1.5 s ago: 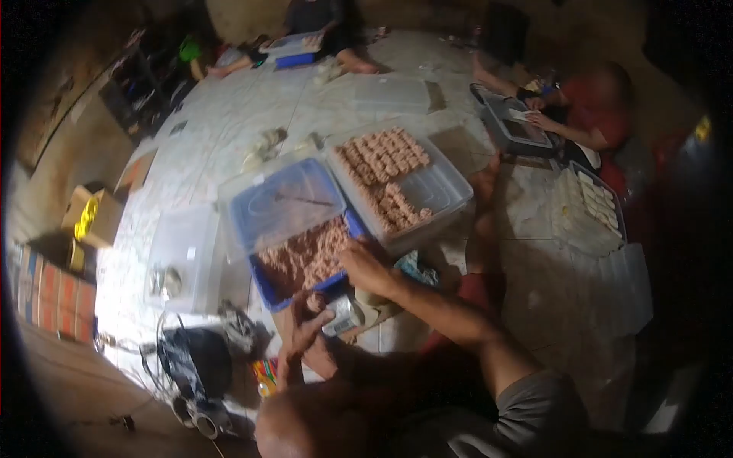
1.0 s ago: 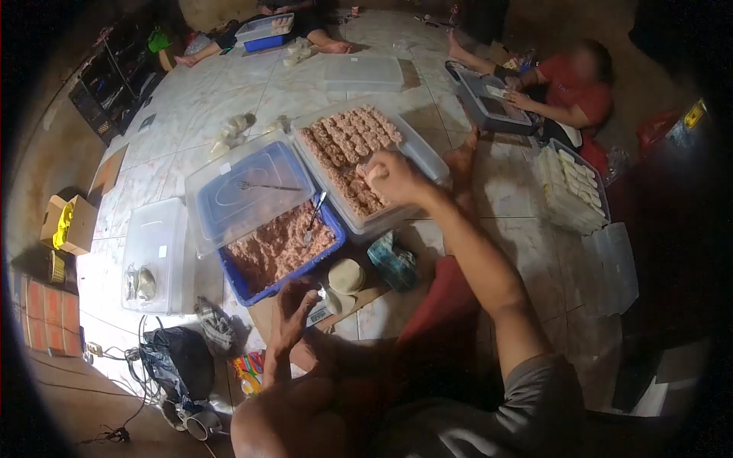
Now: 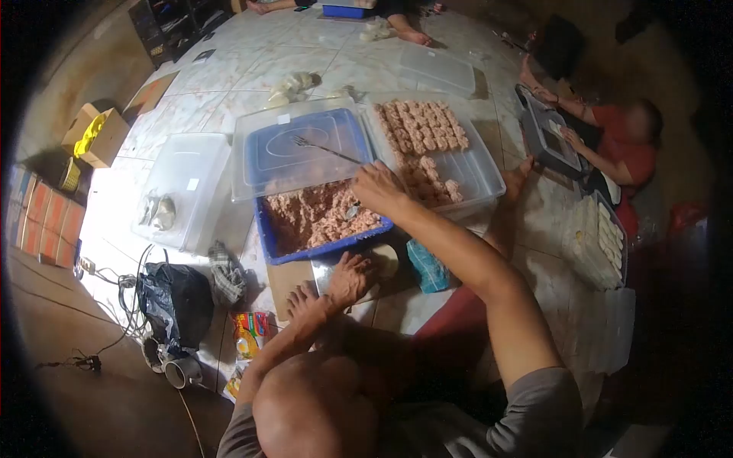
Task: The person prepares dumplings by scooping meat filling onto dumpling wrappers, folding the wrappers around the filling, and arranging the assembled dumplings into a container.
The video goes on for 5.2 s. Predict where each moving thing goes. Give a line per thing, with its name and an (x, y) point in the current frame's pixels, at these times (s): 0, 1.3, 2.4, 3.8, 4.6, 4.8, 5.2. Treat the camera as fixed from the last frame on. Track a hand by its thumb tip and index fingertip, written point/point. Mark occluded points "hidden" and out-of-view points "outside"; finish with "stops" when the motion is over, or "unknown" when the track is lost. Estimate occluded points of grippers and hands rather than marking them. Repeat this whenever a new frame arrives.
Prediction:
metal fork: (356, 207) (365, 207) (355, 254) (361, 281) (360, 277) (364, 293) (371, 274)
meat dumpling in round wrapper: hidden (332, 265) (328, 264) (321, 252) (326, 251) (317, 268) (306, 261)
left hand: (370, 279)/(375, 268) (308, 253)/(334, 254) (295, 228)/(344, 244) (365, 266)/(340, 248) (356, 264)/(332, 245) (349, 283)/(331, 256) (338, 275)/(317, 249)
right hand: (360, 191)/(359, 190) (379, 197)/(380, 198) (378, 255)/(370, 248) (369, 289)/(365, 291) (367, 285)/(366, 282) (375, 297)/(370, 295) (390, 290)/(385, 282)

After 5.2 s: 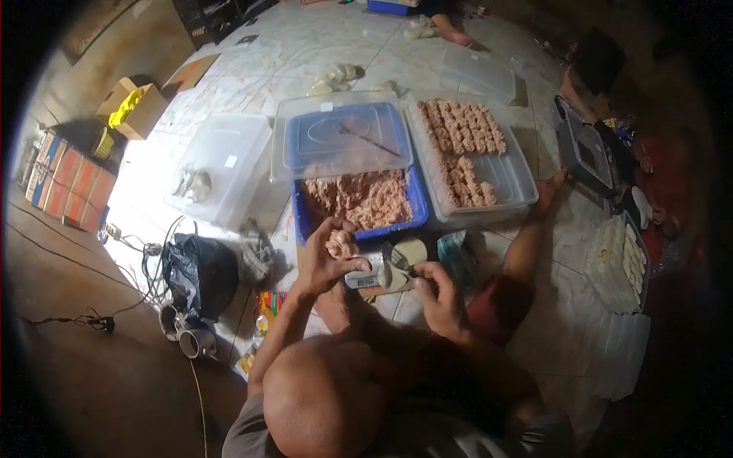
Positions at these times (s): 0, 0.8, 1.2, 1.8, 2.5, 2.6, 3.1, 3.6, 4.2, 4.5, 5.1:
metal fork: (402, 264) (399, 237) (386, 262) (410, 247) (395, 263) (393, 255) (407, 244) (389, 255) (395, 221) (399, 197) (399, 197)
meat dumpling in round wrapper: (340, 244) (348, 247) (361, 249) (350, 254) (370, 255) (372, 251) (360, 254) (365, 256) (333, 244) (383, 238) (478, 168)
left hand: (370, 261)/(352, 234) (365, 268)/(352, 244) (372, 262)/(369, 237) (372, 275)/(364, 258) (383, 270)/(377, 251) (385, 265)/(376, 243) (379, 272)/(371, 253) (382, 270)/(376, 251) (365, 261)/(350, 232) (382, 263)/(381, 225) (391, 283)/(394, 266)
right hand: (418, 282)/(415, 274) (402, 250)/(397, 249) (408, 272)/(401, 264) (423, 268)/(418, 258) (418, 283)/(409, 273) (415, 276)/(408, 266) (414, 271)/(410, 256) (411, 277)/(406, 270) (416, 244)/(413, 235) (381, 242)/(388, 216) (472, 165)/(479, 167)

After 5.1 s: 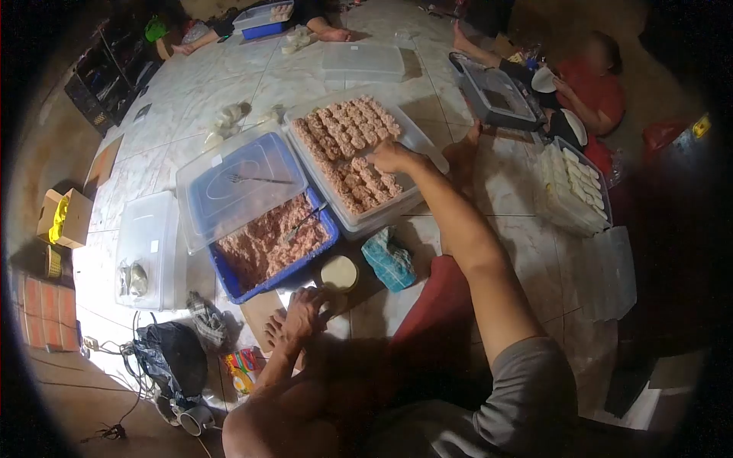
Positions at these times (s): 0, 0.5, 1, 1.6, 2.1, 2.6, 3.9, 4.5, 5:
metal fork: (302, 224) (302, 224) (283, 224) hidden hidden (271, 275) (281, 262) (298, 290) (283, 299)
meat dumpling in round wrapper: hidden hidden (310, 323) (314, 327) (309, 313) (251, 283) (282, 303) (280, 295) (284, 306)
left hand: (329, 308)/(326, 291) (333, 313)/(334, 306) (294, 314)/(292, 305) (304, 319)/(290, 310) (293, 305)/(299, 299) (199, 288)/(241, 255) (238, 291)/(281, 278) (235, 290)/(274, 271) (242, 294)/(284, 280)
right hand: (369, 161)/(378, 159) (312, 170)/(326, 169) (292, 221)/(291, 219) (293, 211)/(294, 207) (292, 230)/(292, 231) (287, 277)/(281, 275) (294, 257)/(291, 252) (322, 295)/(319, 288) (311, 295)/(301, 296)

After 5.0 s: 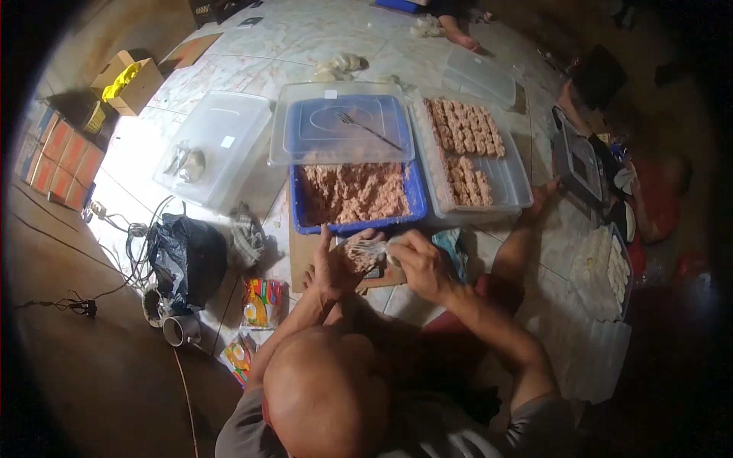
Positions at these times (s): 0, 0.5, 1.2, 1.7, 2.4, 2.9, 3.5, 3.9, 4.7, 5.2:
metal fork: (373, 246) (393, 253) (391, 264) (382, 274) (383, 263) (390, 272) (380, 264) (406, 199) (394, 236) (385, 229)
meat dumpling in round wrapper: (360, 254) (361, 259) (371, 244) (369, 250) (355, 239) (363, 239) (359, 250) (348, 265) (367, 223) (366, 224)
left hand: (323, 224)/(371, 230) (333, 225)/(367, 226) (392, 254)/(380, 235) (398, 268)/(381, 248) (385, 253)/(367, 231) (385, 256)/(369, 235) (372, 269)/(362, 239) (364, 281)/(356, 264) (391, 236)/(379, 225) (385, 226)/(373, 211)
right hand: (401, 254)/(392, 251) (401, 265)/(401, 258) (402, 268)/(397, 263) (387, 274)/(385, 277) (393, 270)/(392, 277) (399, 275)/(395, 273) (407, 269)/(400, 262) (418, 201)/(415, 198) (422, 245)/(420, 242) (413, 245)/(411, 242)

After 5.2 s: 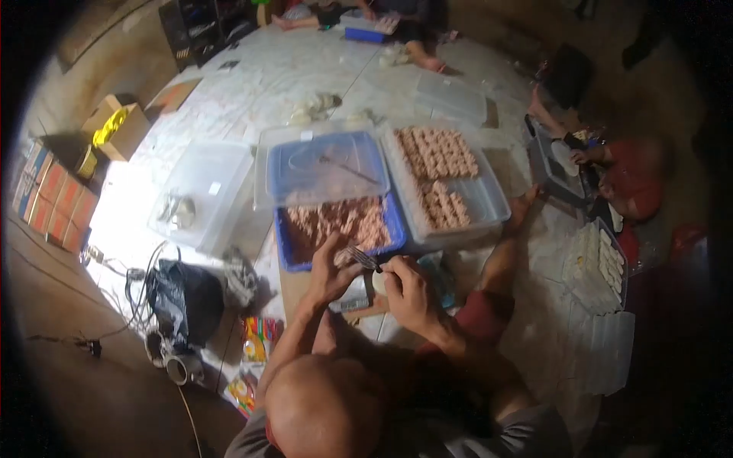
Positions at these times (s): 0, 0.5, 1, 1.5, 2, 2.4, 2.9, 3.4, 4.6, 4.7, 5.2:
metal fork: (365, 260) (383, 212) (383, 212) (383, 212) (364, 223) (368, 222) (375, 219) (383, 216) (372, 234) (360, 240) (355, 269)
meat dumpling in round wrapper: (345, 258) (384, 241) (456, 182) (451, 187) stops
meat dumpling in round wrapper: hidden hidden hidden hidden (387, 275) (366, 306) (357, 306) (346, 275) (320, 289) (319, 279) (344, 275)
left hand: (363, 258)/(351, 245) (337, 246)/(351, 231) (392, 287)/(387, 279) (390, 296)/(389, 281) (386, 293)/(388, 282) (370, 289)/(371, 287) (355, 287)/(355, 287) (319, 247)/(354, 251) (289, 266)/(331, 266) (287, 257)/(329, 254) (305, 246)/(352, 252)
right hand: (389, 272)/(388, 270) (382, 249)/(382, 239) (454, 174)/(455, 177) (446, 171)/(452, 176) (374, 212)/(374, 213) (371, 196)/(375, 197) (374, 217)/(379, 220) (395, 212)/(394, 213) (393, 233)/(387, 232) (384, 239)/(378, 236) (387, 266)/(375, 261)

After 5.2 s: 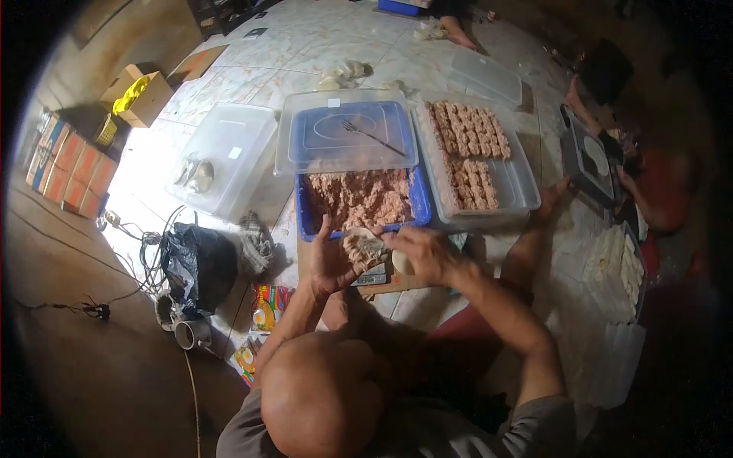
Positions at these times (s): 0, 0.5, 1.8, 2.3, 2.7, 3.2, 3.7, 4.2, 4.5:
metal fork: (374, 244) (374, 252) (370, 249) (401, 242) (423, 241) (414, 252) (409, 247) (414, 252) (401, 261)
meat dumpling in round wrapper: (363, 250) (362, 236) (357, 252) (371, 254) (382, 256) (378, 242) (371, 229) (367, 242) (374, 234)
left hand: (324, 216)/(374, 226) (320, 216)/(366, 210) (314, 218)/(367, 217) (356, 225)/(390, 238) (382, 270)/(385, 241) (394, 251)/(387, 229) (394, 248)/(380, 229) (391, 264)/(375, 236) (403, 260)/(388, 238)
right hand: (409, 244)/(396, 237) (395, 271)/(391, 262) (383, 285)/(391, 253) (395, 268)/(395, 263) (412, 248)/(407, 243) (427, 266)/(424, 260) (415, 265)/(414, 267) (418, 271)/(413, 271) (402, 269)/(398, 269)

